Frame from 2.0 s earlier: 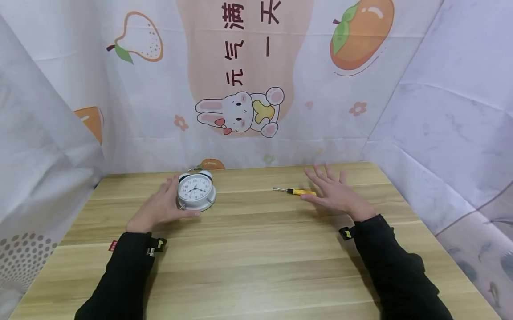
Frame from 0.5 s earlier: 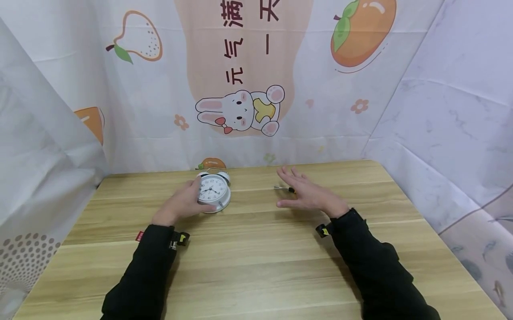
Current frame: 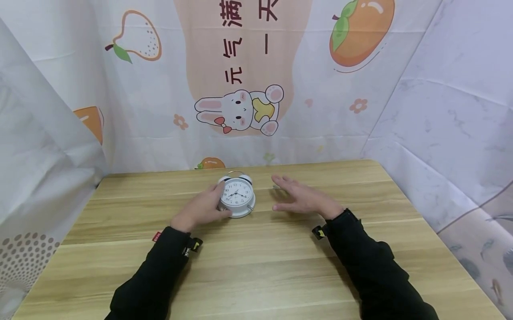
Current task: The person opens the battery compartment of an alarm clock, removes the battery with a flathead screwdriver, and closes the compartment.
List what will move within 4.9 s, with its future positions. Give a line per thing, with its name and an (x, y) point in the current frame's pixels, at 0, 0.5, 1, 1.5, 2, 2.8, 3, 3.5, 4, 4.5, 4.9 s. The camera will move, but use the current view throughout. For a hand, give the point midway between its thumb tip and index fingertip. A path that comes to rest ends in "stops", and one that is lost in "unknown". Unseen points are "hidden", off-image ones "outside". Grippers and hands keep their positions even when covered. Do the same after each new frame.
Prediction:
white twin-bell alarm clock: (237, 196) (255, 203) (257, 204) (257, 205) (258, 206) (257, 206) (257, 205) (256, 204) (259, 202) stops
left hand: (233, 197) (250, 205) (253, 207) (253, 208) (253, 210) (250, 209) (250, 209) (253, 209) stops
right hand: (277, 193) (273, 201) stops

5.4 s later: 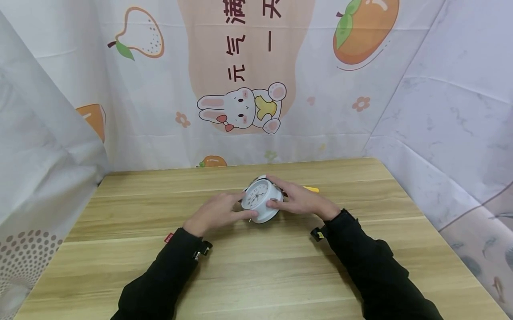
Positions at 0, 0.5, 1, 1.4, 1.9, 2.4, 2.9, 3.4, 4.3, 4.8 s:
left hand: (258, 209) (259, 207) (259, 211) (257, 208) (257, 207) (257, 206) (257, 205) (257, 197) (257, 199) (257, 204)

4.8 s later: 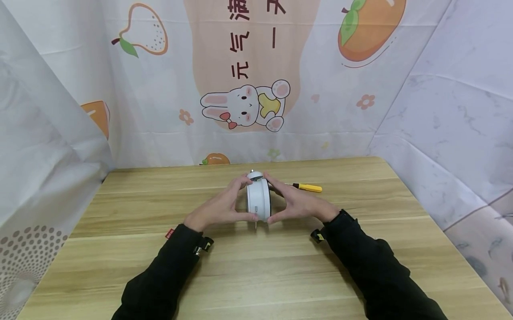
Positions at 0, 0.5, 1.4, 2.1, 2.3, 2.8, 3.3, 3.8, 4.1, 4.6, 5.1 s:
black battery cover: hidden hidden hidden hidden hidden hidden (270, 209) (266, 209) (260, 211) (259, 212) (256, 215)

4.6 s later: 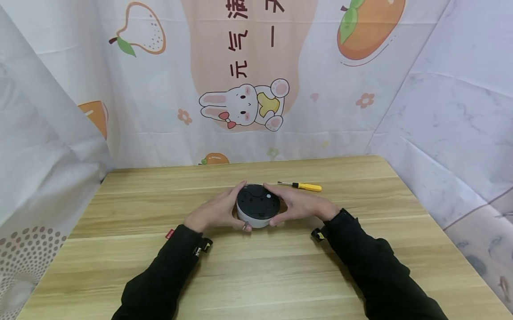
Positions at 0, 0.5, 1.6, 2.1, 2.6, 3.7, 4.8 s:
left hand: (253, 204) (250, 207) (250, 207) (251, 205) (261, 205) (263, 213) (263, 213)

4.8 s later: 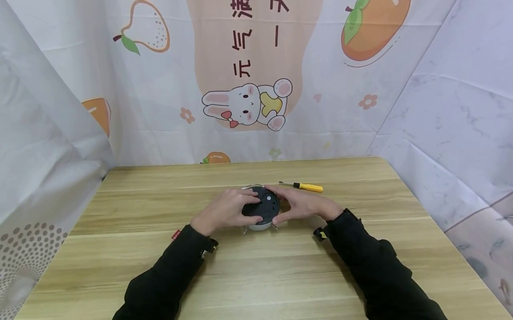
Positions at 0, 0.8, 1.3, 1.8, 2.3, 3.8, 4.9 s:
black battery cover: (261, 214) (261, 214) (261, 214) (260, 214) (262, 212) (260, 209) (256, 205)
left hand: (265, 212) (265, 212) (265, 212) (264, 212) (264, 211) (263, 208) (259, 203)

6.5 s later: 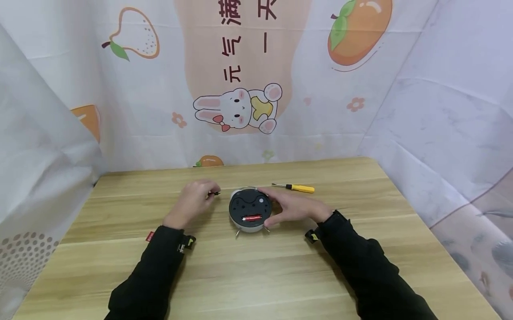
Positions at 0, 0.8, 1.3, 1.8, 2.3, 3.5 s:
black battery cover: (212, 194) (209, 204) (210, 205) (210, 205) (209, 200) (209, 200)
left hand: (220, 194) (219, 206) (220, 207) (221, 207) (227, 203) (248, 208)
right hand: (265, 208) (264, 207) (264, 207) (264, 207) (264, 206) (297, 186)

